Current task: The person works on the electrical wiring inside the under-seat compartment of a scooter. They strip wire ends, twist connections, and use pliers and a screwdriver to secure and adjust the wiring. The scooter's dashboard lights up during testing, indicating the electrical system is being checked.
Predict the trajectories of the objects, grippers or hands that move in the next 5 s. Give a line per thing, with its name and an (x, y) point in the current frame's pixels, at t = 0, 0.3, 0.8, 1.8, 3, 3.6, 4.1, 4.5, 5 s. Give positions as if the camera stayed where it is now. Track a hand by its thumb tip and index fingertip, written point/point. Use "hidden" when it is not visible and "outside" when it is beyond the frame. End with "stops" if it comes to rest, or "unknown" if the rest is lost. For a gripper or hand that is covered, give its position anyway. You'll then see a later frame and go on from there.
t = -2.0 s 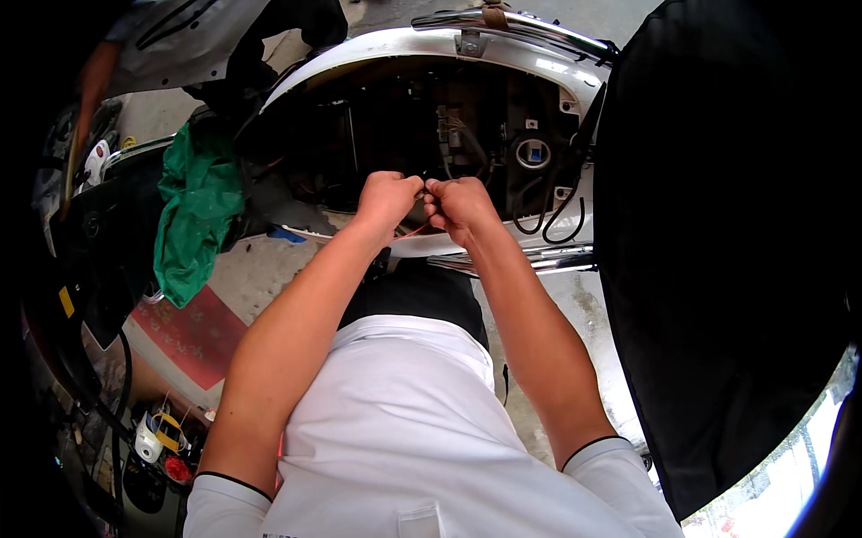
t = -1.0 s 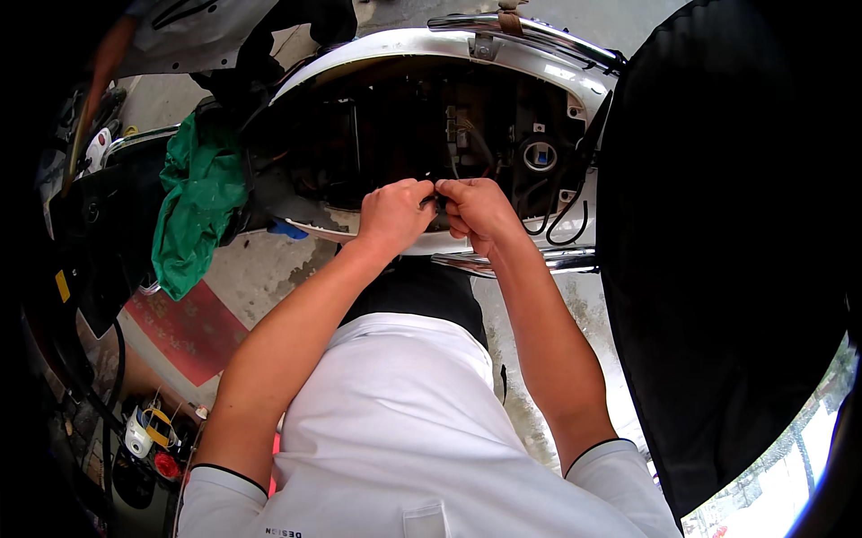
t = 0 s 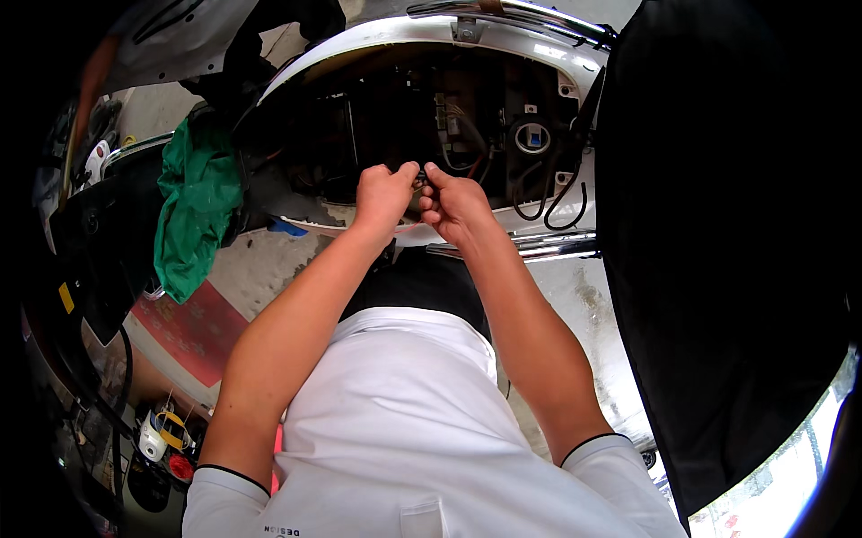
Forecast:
white plastic connector plug: hidden hidden hidden hidden hidden hidden (411, 171) (390, 178) (362, 188)
black switch module with red and colored wires: (408, 222) (405, 226) (393, 234) (402, 229) (391, 232) (393, 231) (385, 238) stops
left hand: (412, 167)/(409, 184) (417, 173)/(411, 192) (413, 176)/(413, 185) (423, 174)/(413, 178) (416, 179)/(419, 186) (417, 175)/(419, 183) (412, 178)/(410, 186) (418, 179)/(416, 188) (425, 195)/(421, 193)
right hand: (429, 164)/(425, 181) (424, 166)/(420, 178) (424, 181)/(420, 179) (445, 159)/(438, 178) (436, 183)/(438, 191) (446, 170)/(439, 178) (425, 176)/(417, 178) (430, 184)/(428, 194) (435, 172)/(434, 183)

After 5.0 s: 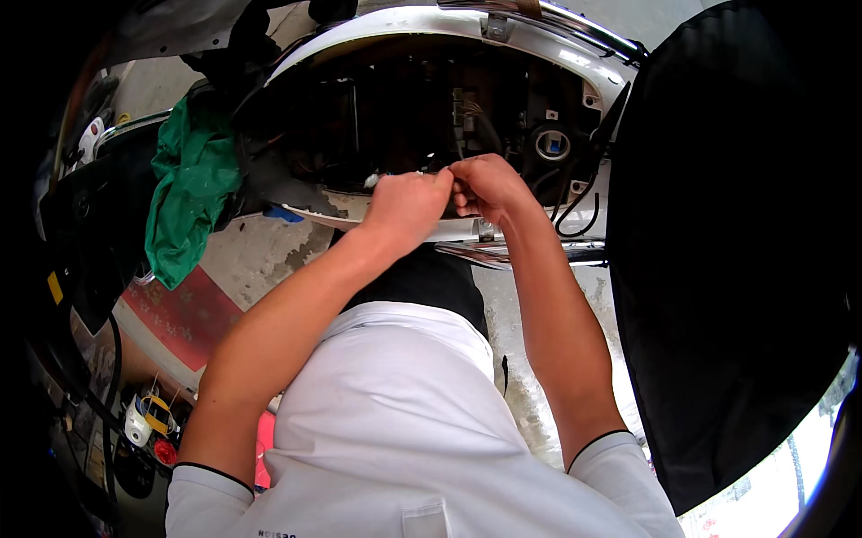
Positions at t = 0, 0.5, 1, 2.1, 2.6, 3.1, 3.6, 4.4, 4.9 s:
white plastic connector plug: (372, 180) hidden hidden (390, 191) (367, 186) (343, 213) (405, 169) (376, 203) (360, 191)
black switch module with red and colored wires: (394, 234) (396, 237) (402, 239) (398, 232) (383, 234) (355, 239) (408, 225) (386, 239) (369, 213)
left hand: (437, 192)/(433, 189) (431, 180)/(431, 190) (436, 177)/(432, 188) (393, 203)/(383, 197) (363, 227)/(369, 208) (349, 233)/(361, 234) (416, 203)/(425, 180) (372, 225)/(382, 223) (381, 218)/(376, 211)
right hand: (448, 169)/(447, 180) (442, 166)/(440, 181) (444, 166)/(443, 183) (451, 171)/(447, 184) (413, 227)/(417, 221) (447, 178)/(446, 171) (455, 182)/(454, 183) (370, 186)/(375, 205) (344, 204)/(349, 193)

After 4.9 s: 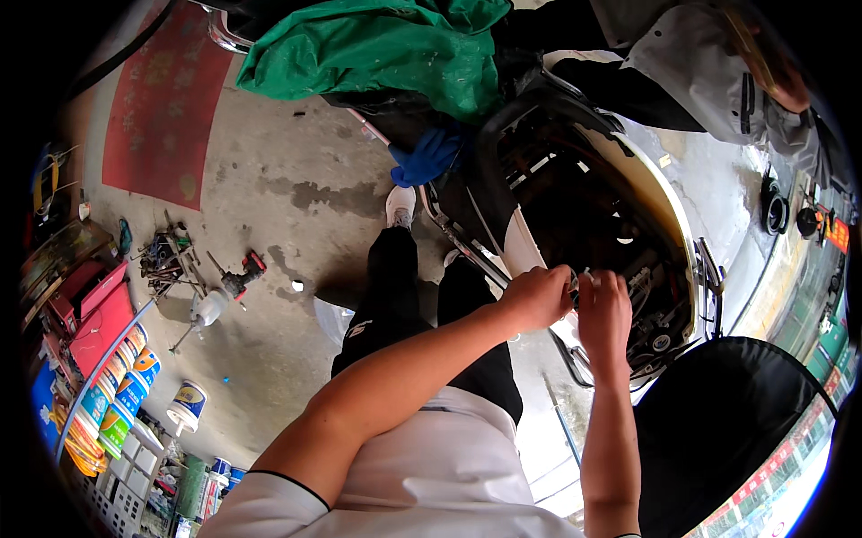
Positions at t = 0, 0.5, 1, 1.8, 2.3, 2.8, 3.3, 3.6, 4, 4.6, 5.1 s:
green-handled screwdriver: hidden hidden (432, 194) (625, 388) (613, 382) (617, 374) (644, 381) (603, 336) (607, 340) (605, 330) (611, 326)
white plastic connector plug: (586, 276) (583, 294) (581, 311) (572, 334) (570, 333) (576, 330) (580, 326) (598, 327) (605, 328) (593, 321) (589, 325)
black switch module with red and colored wires: (574, 293) hidden hidden (541, 302) (540, 302) (545, 299) (539, 303) (549, 310) (536, 308) stops
left hand: (566, 300)/(560, 289) (545, 353)/(556, 346) (576, 329)/(575, 310) (566, 329)/(580, 328) (565, 327)/(578, 325) (570, 326)/(582, 322) (575, 334)/(577, 323) (587, 334)/(591, 317) (577, 322)/(581, 306) (582, 323)/(576, 322) (578, 325)/(578, 318)
right hand: (582, 276)/(588, 273) (438, 188)/(440, 183) (430, 206)/(431, 196) (618, 382)/(627, 379) (605, 375)/(620, 373) (607, 368)/(624, 367) (639, 368)/(640, 363) (601, 332)/(597, 326) (612, 329)/(603, 329) (607, 321)/(598, 324) (604, 332)/(606, 329)

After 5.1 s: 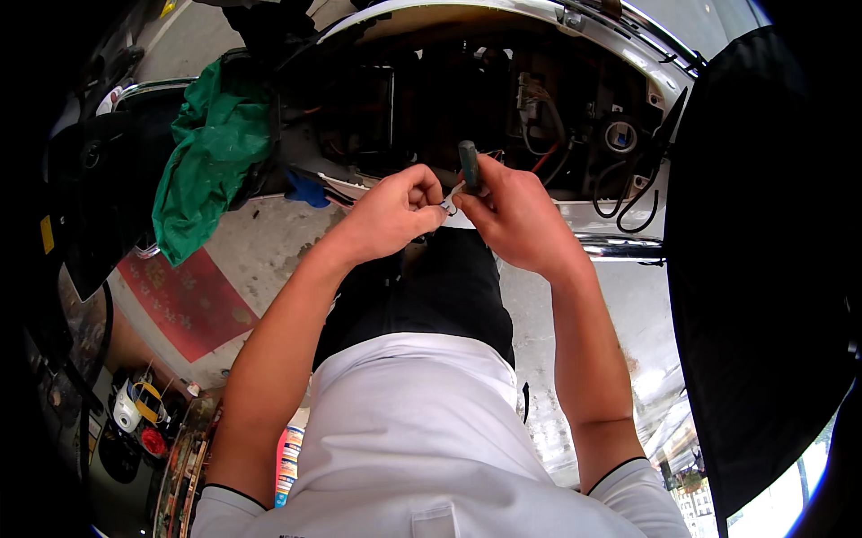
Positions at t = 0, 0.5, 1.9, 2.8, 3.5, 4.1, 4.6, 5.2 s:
green-handled screwdriver: (473, 186) (514, 262) (553, 243) (486, 194) (283, 220) hidden hidden hidden
white plastic connector plug: (448, 206) (420, 233) (441, 213) hidden hidden hidden hidden hidden
black switch module with red and colored wires: (434, 223) (432, 215) (437, 206) (431, 219) stops
yellow, green and blue wire bundle with white plug: (477, 156) (477, 156) (477, 156) (477, 156) (477, 156) (477, 156) (441, 165) (485, 153)
left hand: (441, 216)/(444, 205) (410, 237)/(433, 221) (431, 224)/(443, 210) (381, 208)/(382, 191) (359, 257)/(367, 256) (314, 284)/(322, 288) (442, 177)/(451, 174) (489, 165)/(488, 155)
right hand: (462, 201)/(473, 193) (484, 263)/(496, 249) (519, 236)/(530, 219) (453, 186)/(463, 194) (286, 236)/(302, 224) (325, 222)/(329, 210) (479, 154)/(475, 152) (562, 159)/(567, 146)

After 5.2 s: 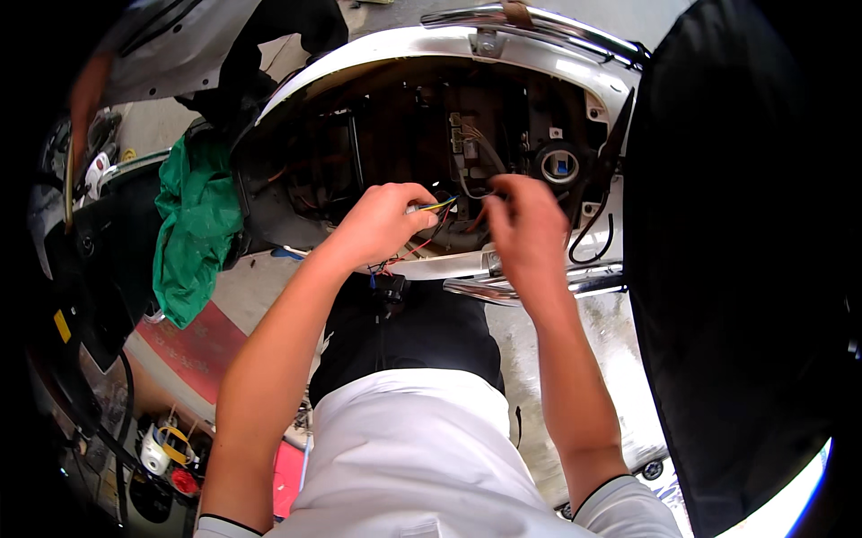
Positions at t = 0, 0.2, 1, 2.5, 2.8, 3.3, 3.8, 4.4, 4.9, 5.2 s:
large black scissors: (609, 159) (603, 160) (486, 275) (473, 278) (473, 273) (471, 276) (468, 272) (481, 267) (563, 249) (546, 258)
yellow, green and blue wire bundle with white plug: (426, 208) (440, 212) (433, 191) (424, 190) (423, 189) (424, 187) (430, 188) (440, 202) (429, 200) (437, 200)
left hand: (430, 221)/(431, 207) (436, 223)/(443, 218) (426, 198)/(436, 192) (413, 190)/(425, 188) (413, 186)/(426, 188) (416, 181)/(422, 183) (421, 191)/(423, 194) (432, 197)/(436, 198) (421, 200)/(408, 200) (427, 206)/(419, 196)
right hand: (500, 202)/(506, 186) (577, 226)/(612, 202) (479, 323)/(482, 342) (474, 317)/(473, 338) (477, 314)/(474, 334) (467, 319)/(476, 326) (454, 296)/(476, 308) (483, 322)/(484, 328) (542, 307)/(548, 297) (536, 314)/(544, 311)

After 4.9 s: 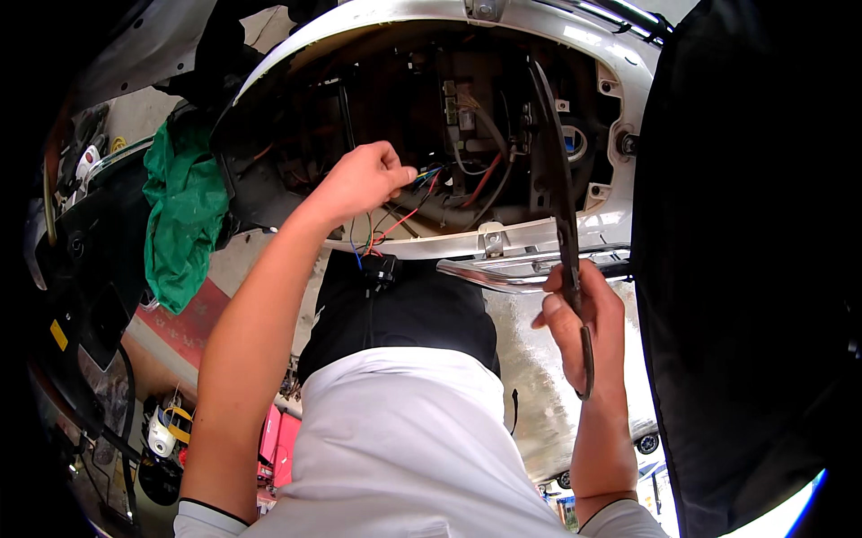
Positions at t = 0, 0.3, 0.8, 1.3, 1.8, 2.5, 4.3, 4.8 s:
large black scissors: (567, 242) (548, 247) (538, 251) (530, 253) (545, 250) (543, 247) (620, 140) (617, 135)
yellow, green and blue wire bundle with white plug: (422, 175) (431, 175) (426, 175) (427, 149) (470, 150) (476, 148) (430, 169) (422, 167)
left hand: (413, 175)/(400, 175) (420, 182)/(413, 170) (407, 179)/(430, 159) (442, 165)/(449, 157) (473, 165)/(478, 161) (476, 159)/(481, 163) (423, 163)/(417, 161) (418, 161)/(413, 167)
right hand: (541, 300)/(548, 288) (534, 304)/(542, 300) (527, 313)/(535, 308) (525, 315)/(538, 308) (541, 294)/(576, 287) (538, 288)/(568, 277) (594, 190)/(630, 173) (429, 173)/(428, 164)

